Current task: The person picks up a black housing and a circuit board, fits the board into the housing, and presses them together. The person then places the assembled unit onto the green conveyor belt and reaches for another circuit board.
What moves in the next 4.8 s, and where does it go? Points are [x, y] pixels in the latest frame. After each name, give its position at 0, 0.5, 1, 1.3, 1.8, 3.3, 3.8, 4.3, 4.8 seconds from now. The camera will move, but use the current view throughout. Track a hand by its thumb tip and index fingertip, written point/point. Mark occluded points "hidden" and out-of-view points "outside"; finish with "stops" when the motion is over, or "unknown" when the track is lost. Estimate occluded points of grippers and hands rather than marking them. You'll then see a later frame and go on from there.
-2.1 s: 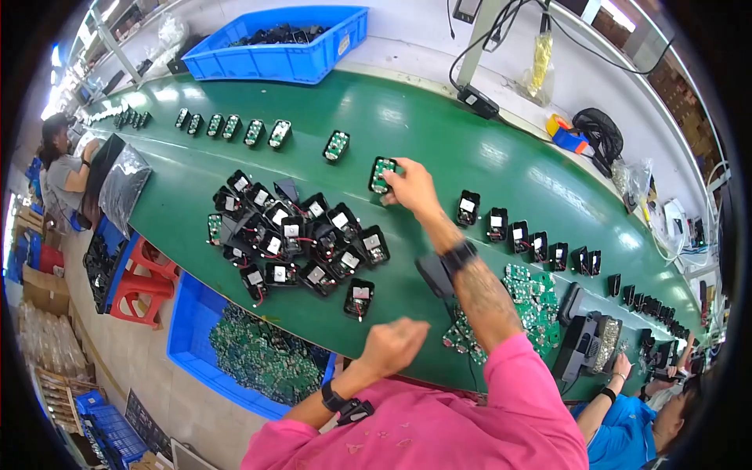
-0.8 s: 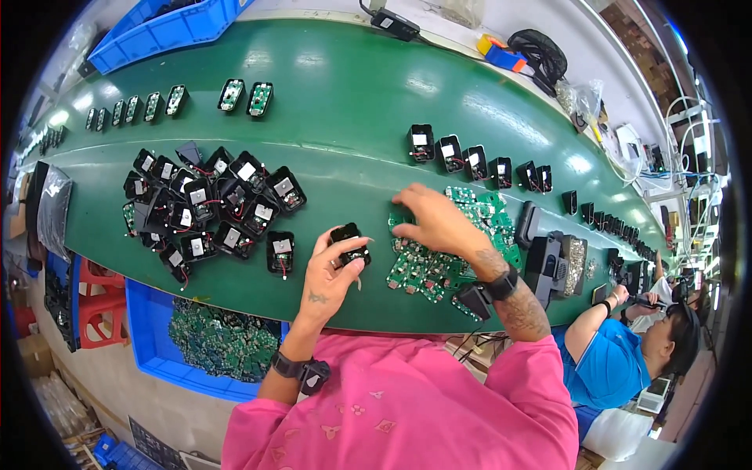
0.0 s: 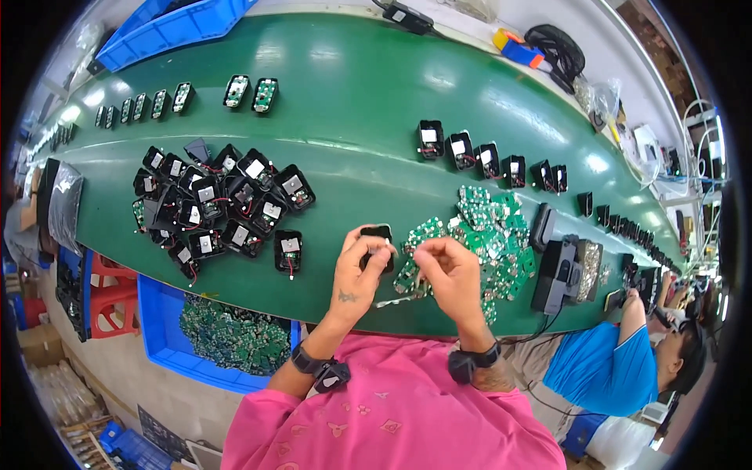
black plastic housing: [376, 247] [358, 245] [389, 260] [391, 262] [411, 259] [419, 258] [393, 248] [407, 272] [414, 257]
green circuit board: [397, 301] [389, 299] [416, 291] [418, 280] [421, 270] [422, 271] [399, 258] [419, 275] [420, 265]
left hand: [383, 250]/[386, 249] [366, 245]/[368, 243] [398, 274]/[403, 268] [398, 280]/[404, 270] [408, 279]/[409, 236] [401, 278]/[420, 246] [390, 269]/[383, 224] [398, 283]/[410, 238] [390, 263]/[401, 221]
right hand: [412, 268]/[412, 256] [389, 323]/[396, 292] [428, 285]/[420, 273] [426, 276]/[423, 261] [427, 274]/[430, 259] [417, 283]/[421, 282] [405, 259]/[411, 260] [420, 264]/[418, 275] [419, 261]/[425, 270]

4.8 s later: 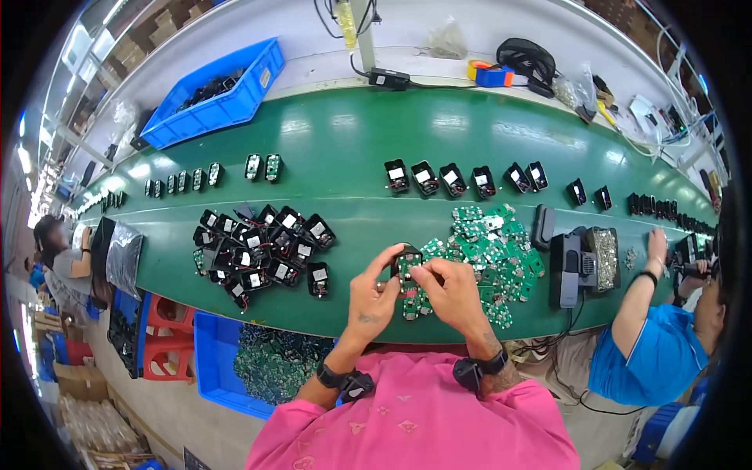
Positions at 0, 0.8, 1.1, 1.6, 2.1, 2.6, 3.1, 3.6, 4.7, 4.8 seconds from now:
black plastic housing: [407, 268] [388, 249] [357, 238] [353, 177] [339, 163] stops
green circuit board: [409, 271] [385, 248] [353, 236] [349, 176] [338, 160] stops
black plastic housing: [397, 176] [397, 176] [397, 176] [396, 179] [424, 243] [356, 272] [374, 274] [403, 285] [397, 275] [396, 275]
green circuit board: hidden hidden hidden hidden hidden [411, 311] [410, 313] [410, 300] [417, 283] [417, 283]
left hand: [395, 280]/[398, 245] [391, 253]/[393, 238] [368, 243]/[366, 231] [353, 177]/[350, 166] [405, 235]/[390, 195] [345, 270]/[343, 243] [383, 274]/[368, 251] [402, 282]/[408, 267] [403, 286]/[411, 277] [403, 286]/[412, 276]
right hand: [414, 272]/[424, 281] [404, 254]/[399, 226] [382, 243]/[376, 224] [400, 189]/[380, 155] [427, 264]/[424, 199] [415, 325]/[408, 293] [403, 315]/[401, 297] [402, 300]/[397, 290] [426, 280]/[421, 267] [426, 280]/[421, 266]

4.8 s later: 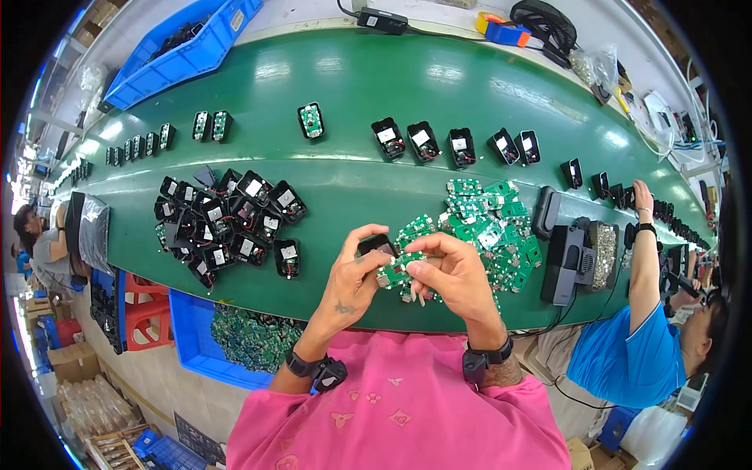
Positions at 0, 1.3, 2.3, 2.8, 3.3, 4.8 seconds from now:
black plastic housing: [376, 250] [396, 244] [399, 243] [390, 237] stops
green circuit board: [399, 269] [394, 256] [402, 258] [397, 247] [394, 252] [388, 238]
left hand: [383, 268]/[394, 257] [399, 263]/[396, 223] [393, 271]/[403, 224] [388, 263]/[396, 220] [399, 273]/[391, 219] [380, 237]/[379, 217]
right hand: [411, 267]/[406, 248] [402, 260]/[398, 250] [417, 267]/[420, 270] [407, 259]/[409, 258] [407, 253]/[408, 247] [401, 239]/[404, 226]

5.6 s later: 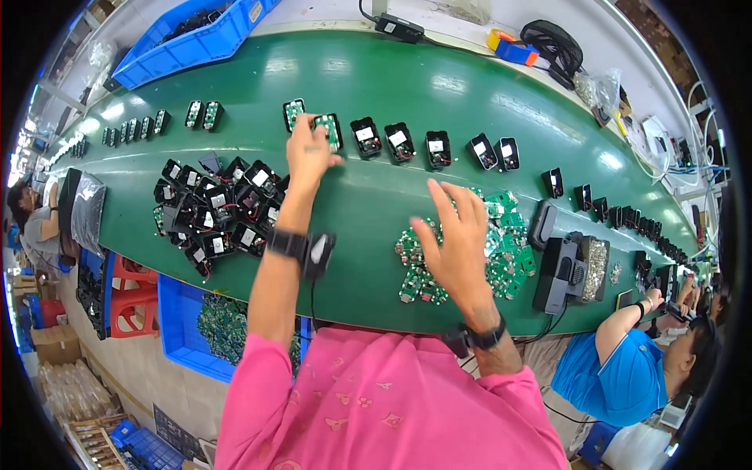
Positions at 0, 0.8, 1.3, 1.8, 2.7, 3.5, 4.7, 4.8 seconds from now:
green circuit board: [327, 132] [340, 123] stops
black plastic housing: [365, 137] [402, 145] [420, 255] [418, 255] [420, 271] [434, 251] [430, 261] [429, 260]
green circuit board: hidden hidden [454, 244] [449, 256] [426, 248] [418, 268] [427, 265] [416, 263]
left hand: [322, 129]/[319, 121] [372, 157]/[359, 114] [398, 259]/[409, 267] [420, 274]/[417, 273] [419, 278]/[421, 251] [418, 280]/[411, 226] [415, 273]/[418, 239] [415, 273]/[420, 241]
right hand: [414, 227]/[429, 188] [436, 278]/[444, 259] [470, 249]/[464, 251] [455, 260]/[461, 248] [437, 271]/[433, 258] [433, 264]/[434, 261] [453, 252]/[446, 255] [435, 251]/[429, 256]

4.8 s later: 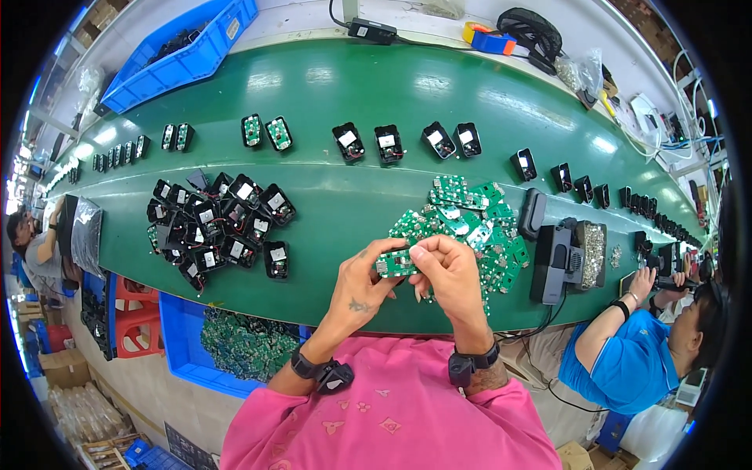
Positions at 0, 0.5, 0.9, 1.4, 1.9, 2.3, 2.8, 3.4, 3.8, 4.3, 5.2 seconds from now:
black plastic housing: [394, 258] [394, 258] [400, 250] [394, 247] [398, 258] [392, 242] [376, 240] [391, 259] [380, 259] [380, 248] [379, 250]
green circuit board: [397, 263] [397, 266] [396, 266] [395, 265] [396, 262] [397, 260] [393, 261] [389, 292] [429, 243] [389, 264] [384, 256]
left hand: [399, 273]/[401, 241] [396, 275]/[400, 239] [398, 275]/[394, 233] [395, 276]/[388, 227] [397, 292]/[402, 241] [398, 273]/[386, 226] [390, 283]/[383, 237] [397, 290]/[401, 261] [385, 268]/[390, 263] [383, 271]/[386, 249] [383, 269]/[377, 234]
right hand: [415, 249]/[411, 254] [412, 253]/[413, 255] [403, 271]/[401, 256] [414, 270]/[414, 254] [402, 290]/[392, 280] [402, 265]/[407, 257] [409, 258]/[408, 256] [402, 280]/[399, 277] [443, 238]/[439, 239] [403, 254]/[404, 250] [378, 274]/[372, 265]

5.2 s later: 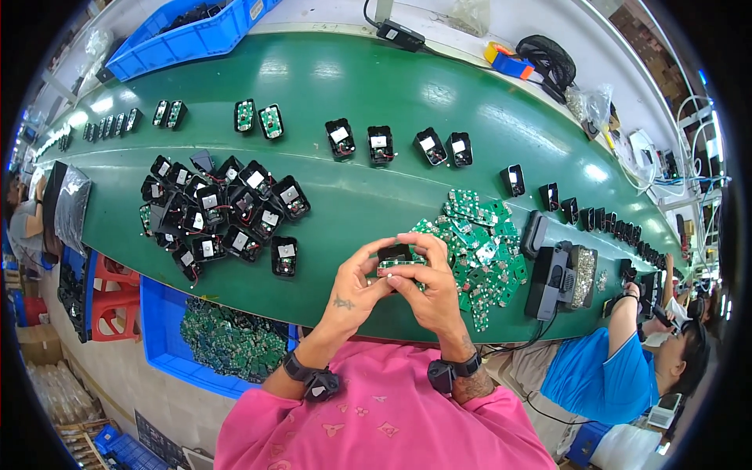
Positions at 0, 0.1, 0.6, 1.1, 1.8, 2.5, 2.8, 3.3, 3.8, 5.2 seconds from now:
black plastic housing: [395, 257] [394, 261] [360, 260] [354, 287] [375, 284] [372, 270] [381, 275] [394, 282] [384, 280] [280, 127]
green circuit board: [399, 263] [398, 267] [370, 274] [357, 300] [378, 298] [378, 281] [387, 287] [396, 294] [386, 284] [280, 126]
black plastic housing: [340, 139] [340, 139] [340, 139] [340, 139] [340, 139] [340, 139] [340, 139] [340, 139] [340, 139] [324, 165]
left hand: [398, 276]/[392, 240] [395, 280]/[391, 244] [364, 284]/[354, 250] [354, 311]/[348, 275] [374, 308]/[367, 270] [375, 293]/[367, 257] [386, 300]/[381, 259] [381, 293]/[393, 261] [365, 288]/[376, 250] [274, 120]/[277, 109]
right hand: [392, 281]/[387, 272] [388, 285]/[384, 277] [379, 287]/[382, 287] [369, 311]/[375, 311] [393, 308]/[399, 307] [390, 291]/[395, 289] [398, 290]/[404, 288] [400, 286]/[409, 300] [392, 284]/[400, 292] [334, 193]/[329, 150]

